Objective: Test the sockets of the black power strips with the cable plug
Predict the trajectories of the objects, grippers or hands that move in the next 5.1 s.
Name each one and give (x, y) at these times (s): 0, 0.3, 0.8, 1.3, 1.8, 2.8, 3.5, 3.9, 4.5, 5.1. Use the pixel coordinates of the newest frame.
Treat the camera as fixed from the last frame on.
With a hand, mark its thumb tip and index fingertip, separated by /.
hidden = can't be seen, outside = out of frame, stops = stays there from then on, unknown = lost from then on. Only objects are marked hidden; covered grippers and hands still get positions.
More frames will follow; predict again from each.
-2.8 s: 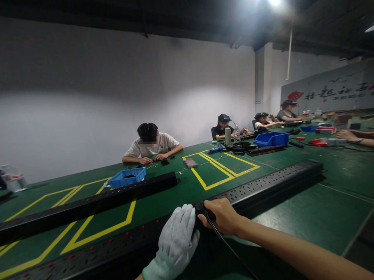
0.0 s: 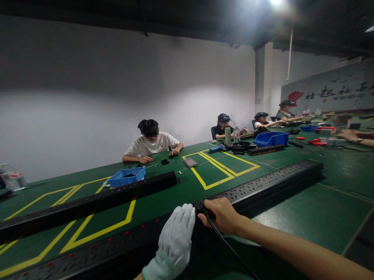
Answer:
left hand: (183, 232)/(195, 212) (182, 227)/(194, 211) (177, 221)/(193, 209) (186, 200)/(183, 209) (183, 200)/(182, 202) (185, 190)/(183, 181) (184, 196)/(186, 187) (178, 196)/(180, 190) (186, 185)/(177, 192) (188, 200)/(187, 191)

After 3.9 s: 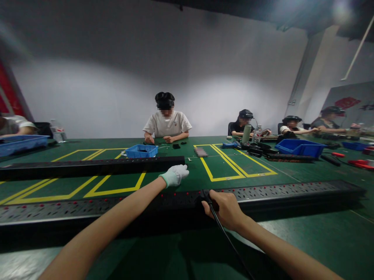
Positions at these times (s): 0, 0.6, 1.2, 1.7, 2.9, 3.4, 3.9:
left hand: (184, 180)/(186, 176) (194, 172)/(184, 177) (194, 186)/(194, 178) (197, 226)/(199, 199) (187, 220)/(203, 199) (194, 218)/(207, 204) (194, 216)/(197, 198)

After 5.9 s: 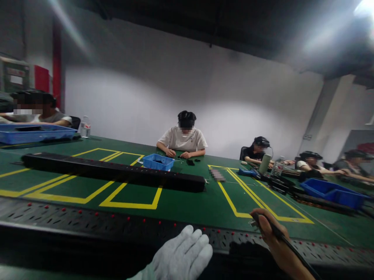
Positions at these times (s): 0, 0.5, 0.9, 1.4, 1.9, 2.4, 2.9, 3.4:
black plug with cable: (259, 222) (229, 226) (231, 229) (229, 233) (229, 240) stops
left hand: (201, 259)/(211, 248) (192, 262)/(211, 250) (192, 262)/(211, 251) (191, 261)/(211, 250) (201, 275)/(215, 251) (202, 276)/(215, 250) (200, 271)/(216, 250) unknown
right hand: (258, 220)/(252, 221) (224, 227)/(226, 226) (227, 231)/(230, 230) (225, 237)/(227, 231) (225, 241)/(226, 231) stops

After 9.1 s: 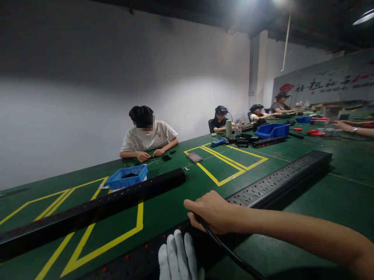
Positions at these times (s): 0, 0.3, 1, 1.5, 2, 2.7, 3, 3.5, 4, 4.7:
black plug with cable: (196, 215) (201, 213) (198, 223) (200, 225) (202, 227) stops
left hand: (197, 256)/(189, 233) (200, 254)/(196, 231) (192, 263)/(198, 235) (192, 266)/(199, 239) (192, 261)/(201, 238) (195, 255)/(197, 234) stops
right hand: (194, 216)/(193, 211) (200, 215)/(200, 214) (194, 219)/(195, 213) (202, 227)/(193, 213) (219, 236)/(196, 218) (218, 241)/(201, 227) (219, 243)/(202, 229) stops

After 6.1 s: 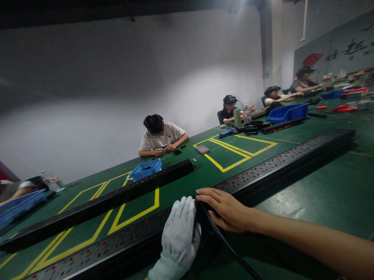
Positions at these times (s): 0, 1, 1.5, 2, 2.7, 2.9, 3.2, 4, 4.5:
left hand: (194, 222)/(195, 204) (194, 222)/(195, 204) (195, 223)/(195, 204) (195, 222)/(195, 204) (195, 222)/(195, 203) (197, 223)/(195, 204) (199, 223)/(196, 205) (201, 226)/(196, 204) (201, 226)/(196, 205)
right hand: (213, 212)/(198, 200) (213, 212)/(198, 200) (213, 212)/(197, 200) (214, 213)/(196, 203) (213, 213)/(196, 204) (213, 213)/(197, 204) (212, 216)/(197, 204) (211, 227)/(197, 204) (210, 227)/(197, 204)

